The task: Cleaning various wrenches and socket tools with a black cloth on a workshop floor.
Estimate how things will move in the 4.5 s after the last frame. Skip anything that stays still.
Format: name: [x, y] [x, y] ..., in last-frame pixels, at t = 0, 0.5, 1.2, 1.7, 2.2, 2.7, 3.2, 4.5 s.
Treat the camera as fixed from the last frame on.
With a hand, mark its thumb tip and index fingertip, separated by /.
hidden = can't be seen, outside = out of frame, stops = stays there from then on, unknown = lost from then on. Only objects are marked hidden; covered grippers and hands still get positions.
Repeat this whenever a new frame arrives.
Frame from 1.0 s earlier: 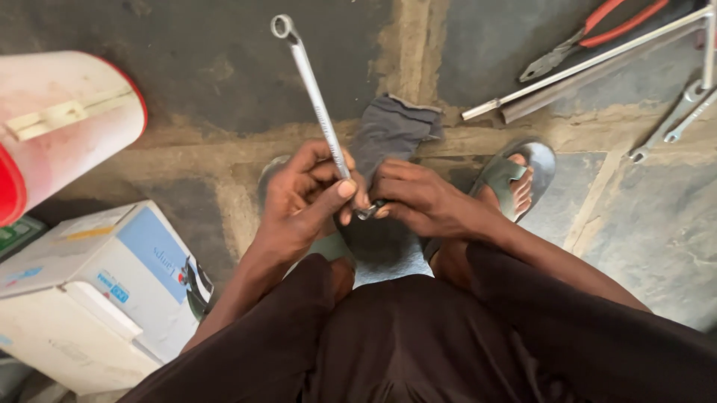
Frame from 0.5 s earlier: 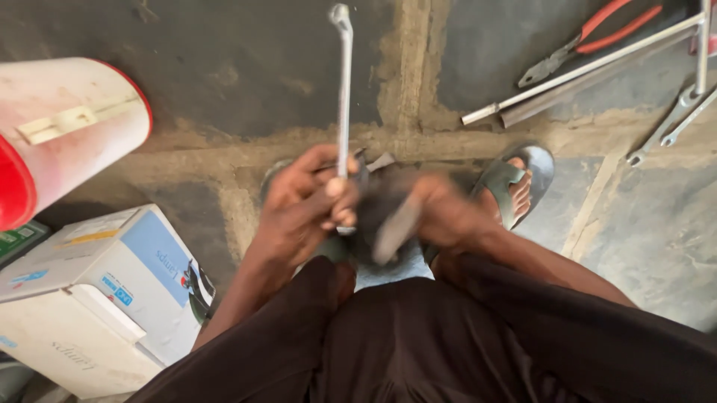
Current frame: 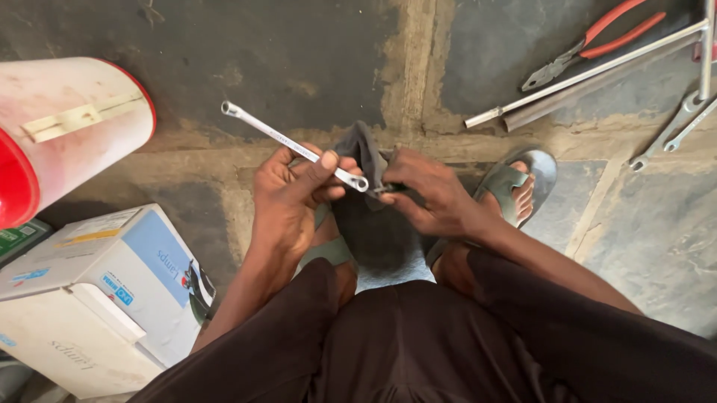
silver ring wrench: [295, 146] [306, 150] [281, 147] [295, 142] [244, 140] [277, 137] [280, 152] [296, 136]
dark grey cloth: [364, 159] [356, 148] [389, 168] [371, 170] [403, 167] [368, 168] [372, 170] [374, 135]
small green screwdriver: [391, 188] [379, 173] [435, 164] [409, 160] [493, 117] [465, 126] [430, 138] hidden
left hand: [330, 157]/[324, 155] [328, 150]/[330, 149] [334, 160]/[321, 154] [346, 153]/[333, 150] [298, 148]/[287, 143] [333, 151]/[317, 148] [346, 160]/[332, 155] [348, 159]/[341, 140]
right hand: [382, 202]/[383, 182] [366, 183]/[372, 165] [403, 176]/[394, 163] [370, 174]/[381, 163] [444, 117]/[434, 128] [374, 153]/[371, 143] [368, 163]/[364, 154] [436, 111]/[444, 55]

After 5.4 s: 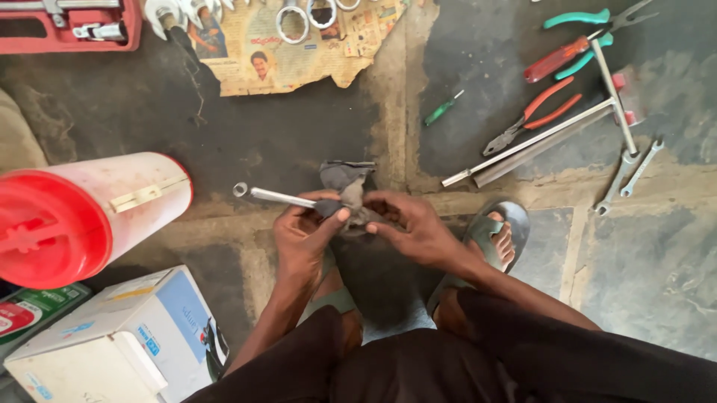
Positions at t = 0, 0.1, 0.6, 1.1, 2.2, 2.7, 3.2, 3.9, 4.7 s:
silver ring wrench: [297, 201] [304, 190] [301, 191] [305, 202] [383, 156] [384, 163] [355, 176] [369, 234] [385, 198]
dark grey cloth: [348, 196] [351, 201] [339, 227] [348, 221] [363, 174] [362, 176] [363, 187] [352, 218] [435, 178]
left hand: [345, 215]/[336, 199] [351, 215]/[340, 192] [300, 195]/[318, 199] [299, 195]/[312, 201] [362, 217]/[356, 213] [354, 219]/[343, 226] [334, 218]/[333, 223] [335, 256]/[326, 254] [329, 205]/[332, 208]
right hand: [369, 229]/[365, 203] [371, 232]/[374, 219] [367, 244]/[362, 229] [366, 242]/[356, 231] [370, 211]/[367, 190] [369, 211]/[366, 194] [359, 229]/[355, 210] [371, 245]/[367, 233] [436, 202]/[448, 186]

